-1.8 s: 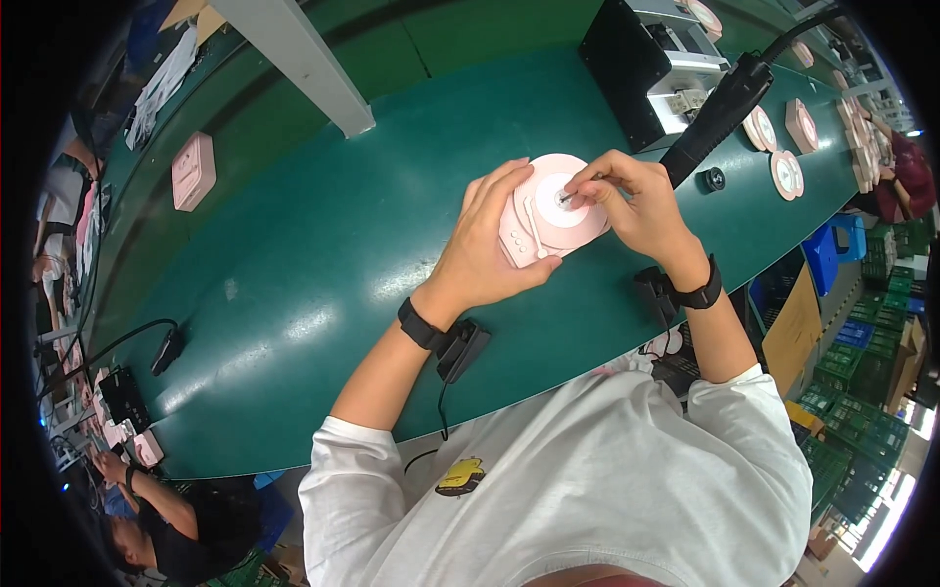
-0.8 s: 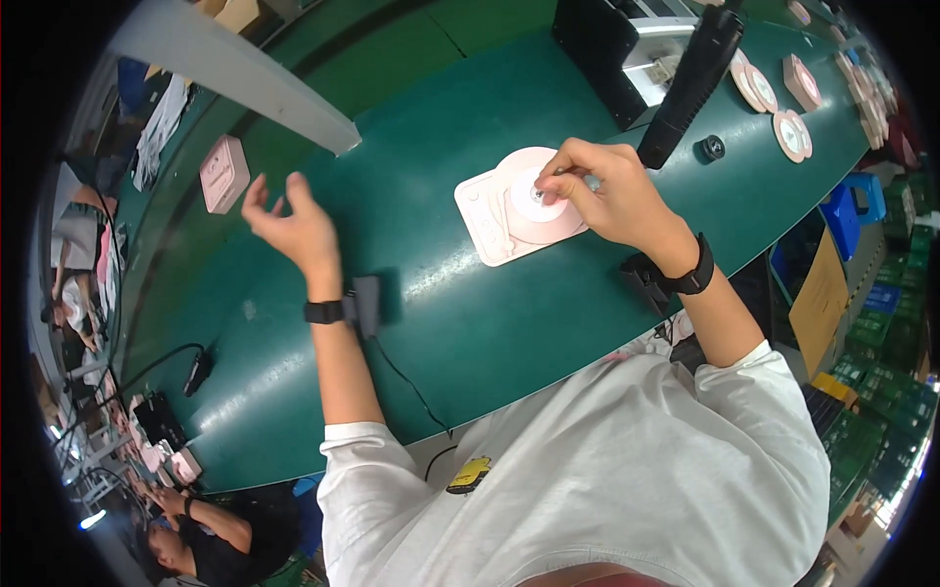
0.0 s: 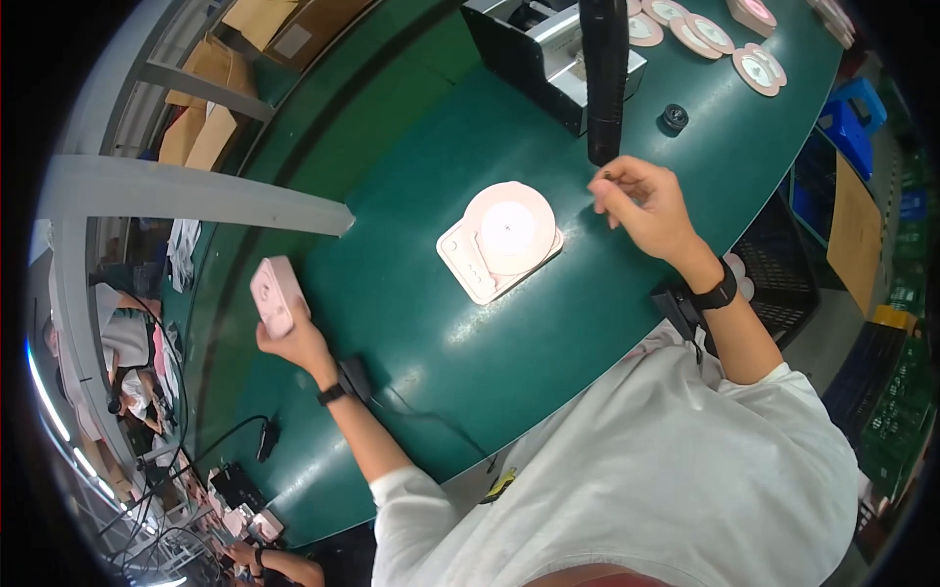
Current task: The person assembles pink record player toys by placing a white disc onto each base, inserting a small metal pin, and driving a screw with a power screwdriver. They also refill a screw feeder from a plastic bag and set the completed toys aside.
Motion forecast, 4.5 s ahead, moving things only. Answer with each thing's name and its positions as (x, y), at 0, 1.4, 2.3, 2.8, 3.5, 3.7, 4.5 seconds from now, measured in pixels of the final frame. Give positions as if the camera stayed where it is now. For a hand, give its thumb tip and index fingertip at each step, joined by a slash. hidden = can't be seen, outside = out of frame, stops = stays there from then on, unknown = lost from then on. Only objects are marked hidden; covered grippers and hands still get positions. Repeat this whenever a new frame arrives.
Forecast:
pink record player toy with disc: (499, 242) (476, 164) (512, 183) (500, 167) (506, 162) (504, 164) (501, 173)
pink record player base: (278, 295) (307, 336) stops
pink record player toy with disc: (752, 15) (740, 18) (801, 159) (611, 271) (594, 267) stops
left hand: (291, 292)/(263, 313) (509, 183)/(438, 146) (526, 238)/(465, 201) (508, 218)/(451, 185) (511, 209)/(457, 176) (510, 211)/(455, 175) (519, 220)/(443, 178)
right hand: (593, 187)/(593, 191) (757, 33)/(755, 42) (838, 145)/(831, 146) (648, 216)/(658, 235) (623, 219)/(622, 230) (616, 228)/(620, 239) (609, 234)/(618, 234)

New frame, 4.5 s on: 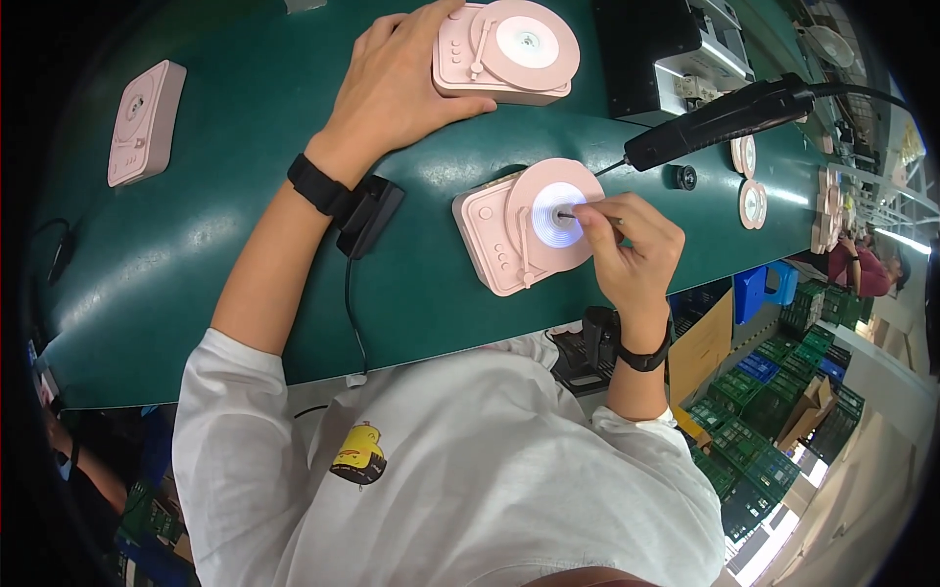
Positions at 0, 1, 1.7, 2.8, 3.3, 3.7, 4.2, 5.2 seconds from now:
pink record player toy with disc: (505, 53) hidden (506, 53) (534, 20) stops
pink record player toy with disc: (527, 225) (527, 225) (527, 225) (558, 204) (541, 138) (448, 91) (450, 67) outside
thin metal pin: (568, 216) (573, 216) (600, 210) hidden hidden hidden hidden hidden
right hand: (581, 205)/(585, 211) (577, 217)/(602, 224) (621, 201)/(627, 209) (643, 174)/(634, 206) (673, 176)/(659, 207) (667, 193)/(654, 225) (670, 188)/(658, 223) (677, 189)/(666, 224)

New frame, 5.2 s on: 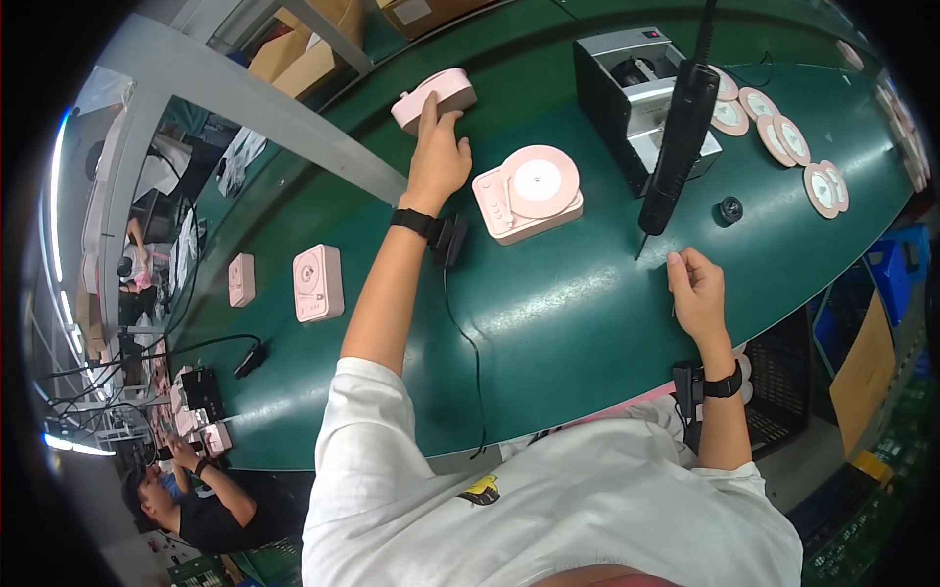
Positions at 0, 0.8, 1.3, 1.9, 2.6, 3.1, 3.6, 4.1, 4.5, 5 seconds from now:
pink record player toy with disc: (529, 194) (529, 194) (529, 194) (529, 194) (529, 194) (529, 194) (529, 194) (529, 194) (539, 194) (570, 251)
pink record player toy with disc: (435, 100) (465, 52) (496, 334) (510, 340) (581, 290) (579, 292) (447, 296) (474, 96) (480, 110) (480, 110)
left hand: (466, 137)/(457, 108) (486, 97)/(428, 39) (528, 338)/(492, 255) (557, 350)/(515, 250) (577, 336)/(551, 235) (577, 341)/(552, 243) (462, 299)/(347, 244) (483, 109)/(440, 77) (544, 209)/(517, 155) (561, 294)/(557, 216)
right hand: (670, 255)/(677, 285) (676, 244)/(682, 273) (643, 284)/(642, 301) (621, 290)/(638, 306) (632, 278)/(638, 293) (636, 279)/(641, 292) (669, 254)/(667, 272) (690, 267)/(676, 286) (688, 267)/(677, 282) (648, 271)/(648, 282)

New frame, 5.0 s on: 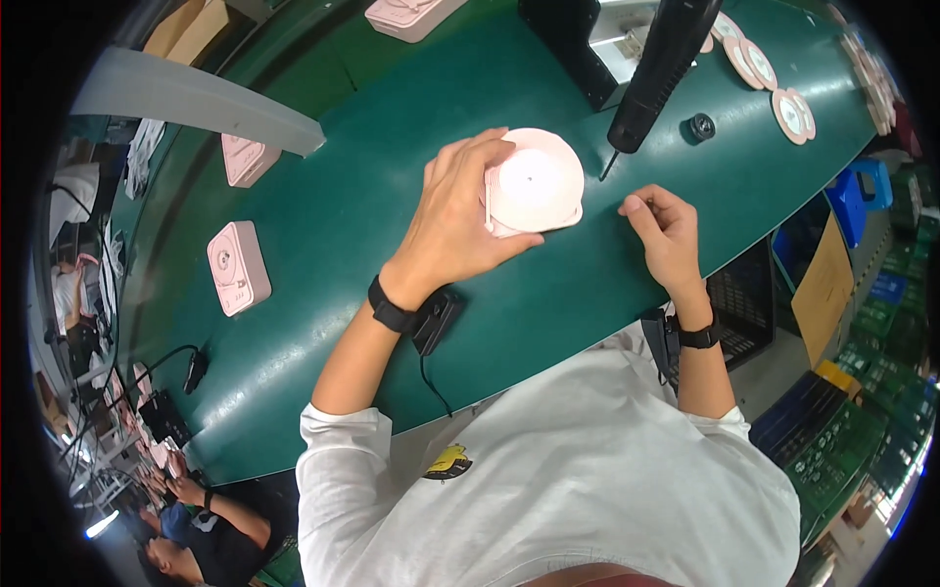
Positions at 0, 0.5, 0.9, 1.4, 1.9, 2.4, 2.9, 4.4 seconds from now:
pink record player toy with disc: (526, 182) (522, 207) (522, 225) (507, 220) (434, 182) (413, 160) (454, 99) (443, 96)
pink record player base: (247, 158) (247, 158) (247, 158) (247, 158) (302, 98) (411, 190) (511, 259) (520, 256)
left hand: (523, 237)/(510, 141) (512, 262)/(490, 164) (499, 284)/(473, 200) (487, 277)/(453, 208) (431, 251)/(385, 188) (423, 215)/(375, 157) (443, 152)/(403, 94) (425, 131)/(393, 85)
right hand: (626, 199)/(625, 212) (579, 203)/(585, 219) (585, 210)/(600, 209) (358, 104)/(389, 85) (308, 96)/(327, 76) (445, 143)/(483, 135) (524, 284)/(536, 276) (714, 157)/(696, 163)

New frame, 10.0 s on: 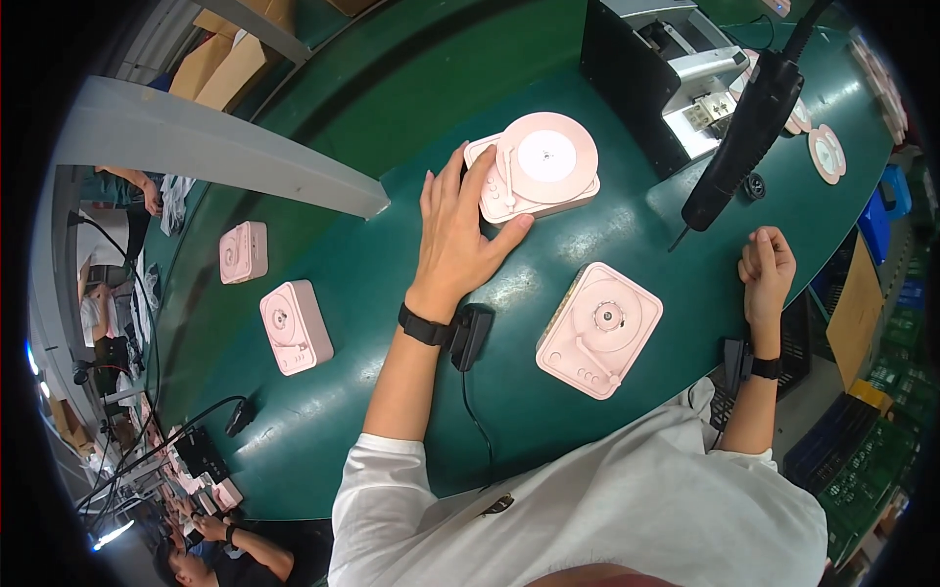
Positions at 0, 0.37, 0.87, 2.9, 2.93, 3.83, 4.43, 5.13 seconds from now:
pink record player toy with disc: (532, 167) (535, 173) (540, 181) (539, 193) (538, 193) (495, 18) stops
pink record player base: (598, 330) (598, 330) (598, 330) (598, 330) (598, 330) (598, 330) (598, 330) (567, 272)
pink record player base: (242, 252) (242, 252) (242, 252) (242, 252) (242, 252) (352, 111) (475, 70) (431, 209)
thin metal pin: hidden hidden hidden (579, 182) (578, 181) (737, 204) (726, 180) (722, 168)
right hand: (763, 228)/(752, 236) (762, 232)/(752, 239) (746, 235)/(724, 242) (546, 155)/(547, 155) (545, 157)/(547, 156) (775, 186)/(761, 203) (774, 172)/(767, 177) (792, 129)/(830, 152)

